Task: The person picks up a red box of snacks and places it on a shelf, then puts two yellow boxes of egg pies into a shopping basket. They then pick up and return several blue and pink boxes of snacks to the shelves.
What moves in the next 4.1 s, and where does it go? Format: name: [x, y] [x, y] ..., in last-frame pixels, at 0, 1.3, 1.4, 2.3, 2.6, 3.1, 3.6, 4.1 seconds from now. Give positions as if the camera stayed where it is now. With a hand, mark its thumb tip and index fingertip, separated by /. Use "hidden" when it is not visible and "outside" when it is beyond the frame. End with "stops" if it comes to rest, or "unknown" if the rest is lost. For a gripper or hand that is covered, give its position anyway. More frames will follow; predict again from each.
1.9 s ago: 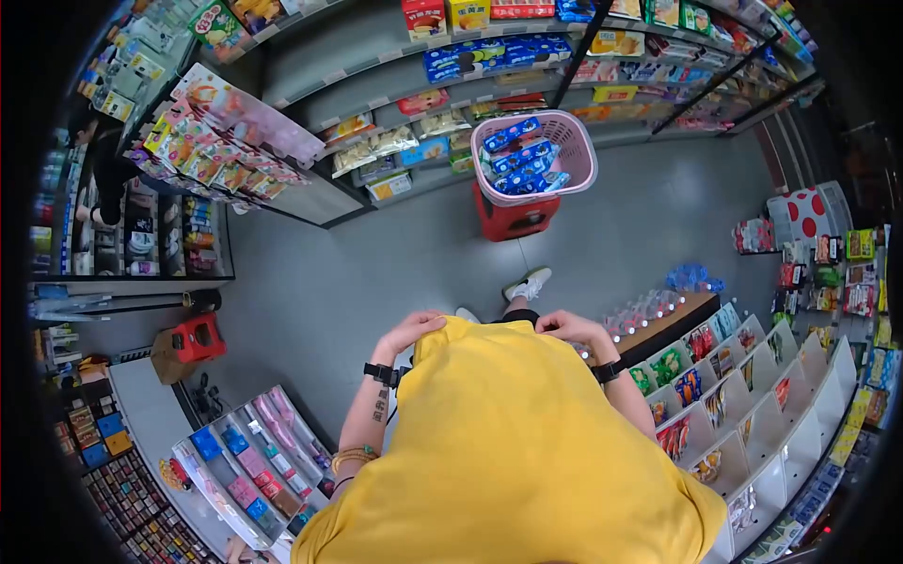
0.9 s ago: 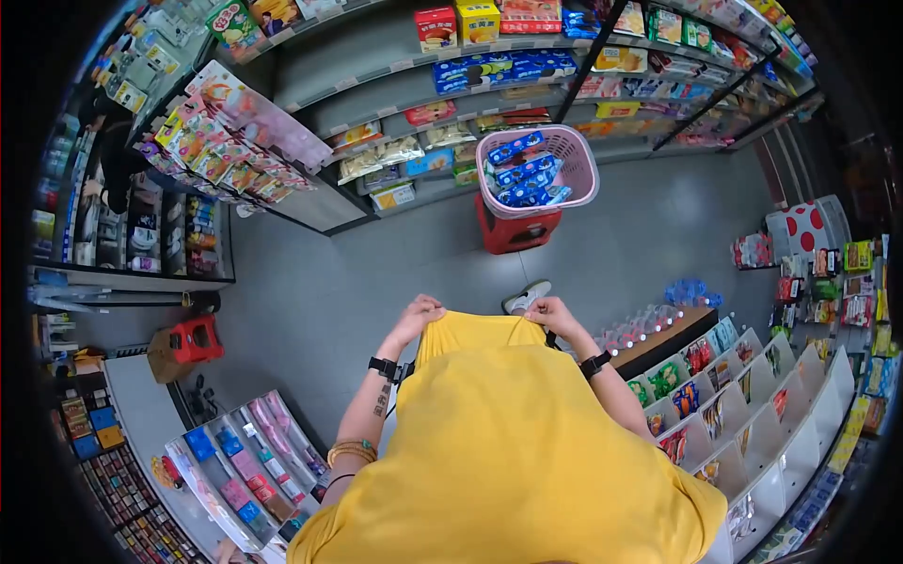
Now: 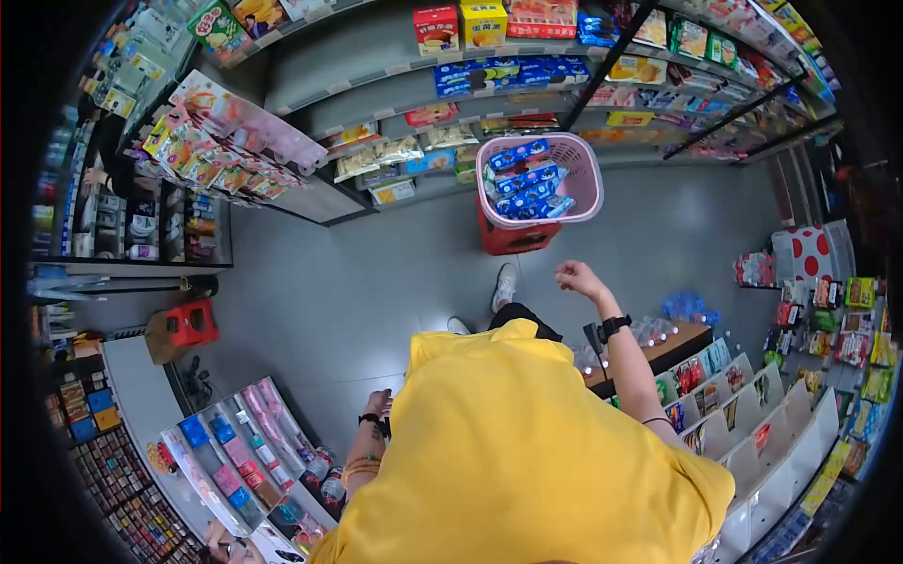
pair of blue and pink Oreo boxes: [518, 155] [521, 144] [518, 145] [513, 149] [527, 139] [436, 186] [393, 241] [375, 248]
left hand: [391, 389]/[391, 396] [443, 329]/[427, 335] [432, 336]/[423, 344] [436, 367]/[432, 375] [396, 330]/[389, 335] [390, 229]/[367, 217] [402, 248]/[380, 231] [381, 255]/[369, 239]
right hand: [558, 276]/[557, 273] [534, 143]/[541, 144] [531, 143]/[540, 147] [526, 151]/[537, 139] [539, 136]/[551, 124] [454, 153]/[445, 135] [382, 212]/[360, 194] [408, 246]/[386, 232]

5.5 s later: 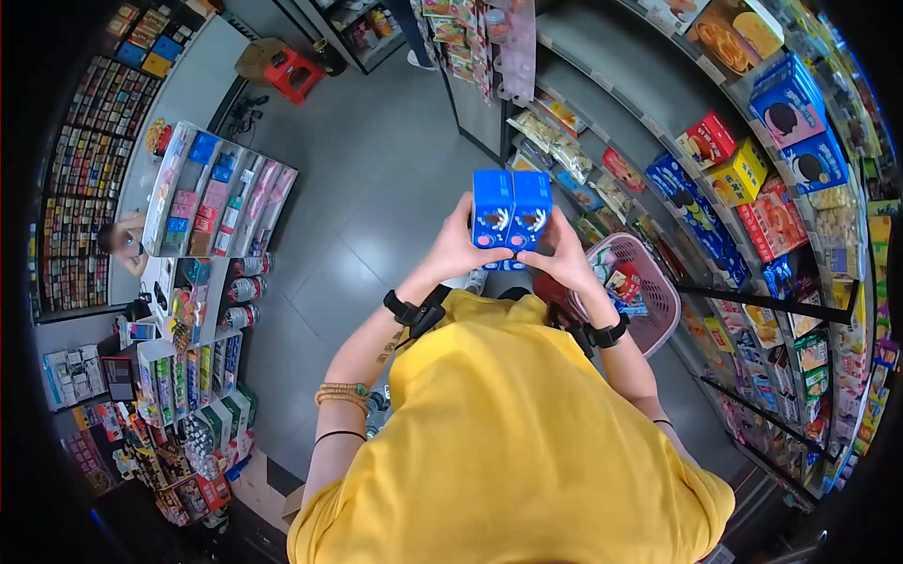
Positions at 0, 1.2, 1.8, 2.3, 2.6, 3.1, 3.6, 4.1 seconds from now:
pair of blue and pink Oreo boxes: [511, 217] [514, 237] [515, 229] [523, 244] [525, 261] [567, 291] [571, 304] [531, 274]
left hand: [510, 252]/[493, 202] [489, 233]/[501, 205] [523, 242]/[509, 206] [514, 253]/[524, 226] [525, 274]/[544, 250] [520, 299]/[540, 271] [527, 304]/[547, 283] [489, 272]/[507, 251]
right hand: [521, 257]/[535, 203] [540, 271]/[523, 234] [519, 283]/[541, 215] [588, 261]/[587, 216] [556, 282]/[571, 237] [596, 301]/[597, 275] [602, 313]/[596, 289] [558, 285]/[559, 268]

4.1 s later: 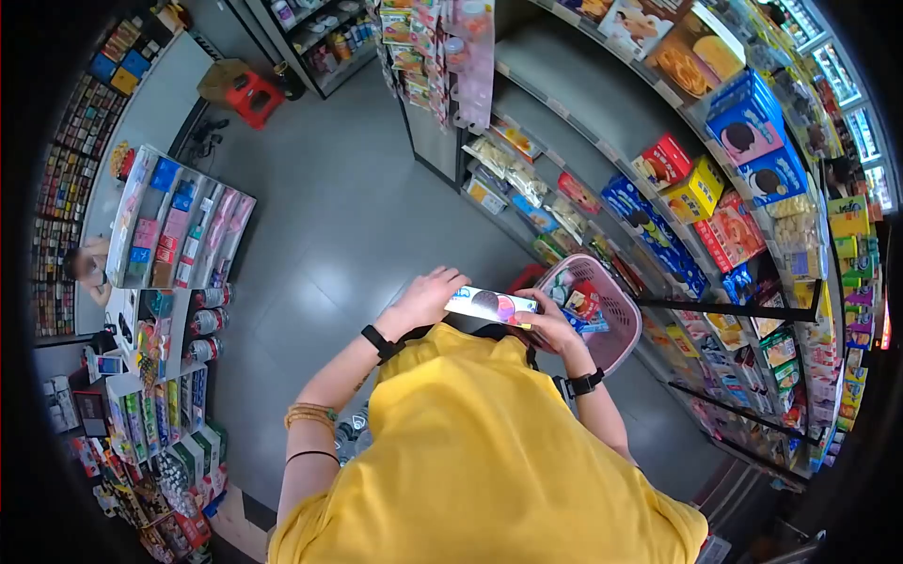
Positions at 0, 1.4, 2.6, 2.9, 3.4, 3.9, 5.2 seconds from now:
pair of blue and pink Oreo boxes: [491, 305] [526, 125] [523, 113] [519, 106] stops
left hand: [450, 305]/[467, 284] [332, 313]/[332, 318] [357, 295]/[358, 300] [353, 287]/[356, 292] [344, 300]/[347, 303] [339, 304]/[338, 305] [369, 328]/[361, 322]
right hand: [518, 315]/[519, 297] [517, 139]/[550, 134] [523, 123]/[533, 120] [513, 119]/[527, 109] [522, 136]/[536, 118] [516, 313]/[521, 309] [642, 447]/[658, 442]

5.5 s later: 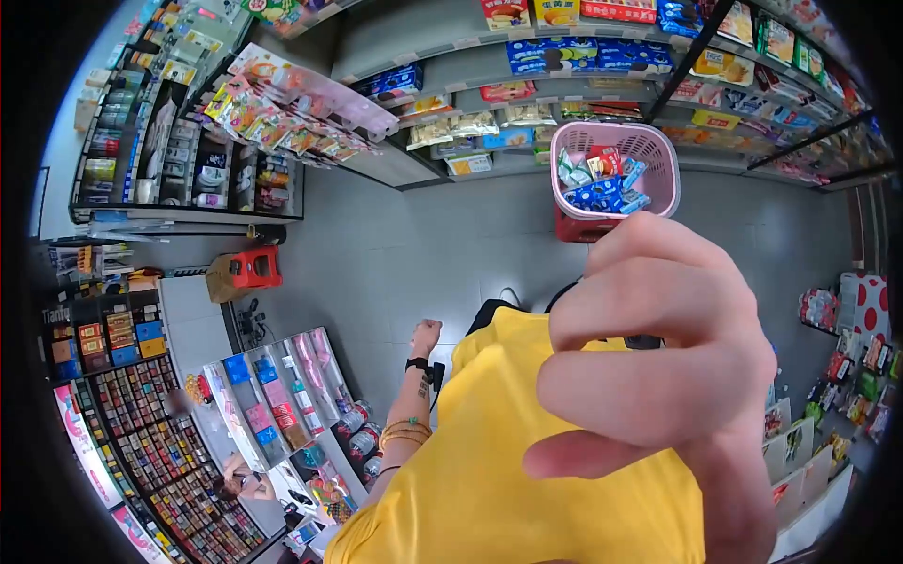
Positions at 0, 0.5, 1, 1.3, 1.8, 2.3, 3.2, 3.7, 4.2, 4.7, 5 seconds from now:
left hand: [440, 323]/[434, 323] [432, 330]/[428, 331] [436, 292]/[434, 292] [441, 281]/[440, 280] [424, 315]/[423, 318] [428, 317]/[427, 318] [429, 329]/[429, 334] [428, 324]/[427, 325] stops
right hand: [502, 460]/[540, 400] [445, 315]/[424, 278] [601, 361]/[602, 360] [589, 370]/[586, 374] [593, 328]/[596, 323] [599, 342]/[599, 338] [586, 356]/[588, 352] [584, 354]/[585, 351] [581, 348]/[584, 344] stops

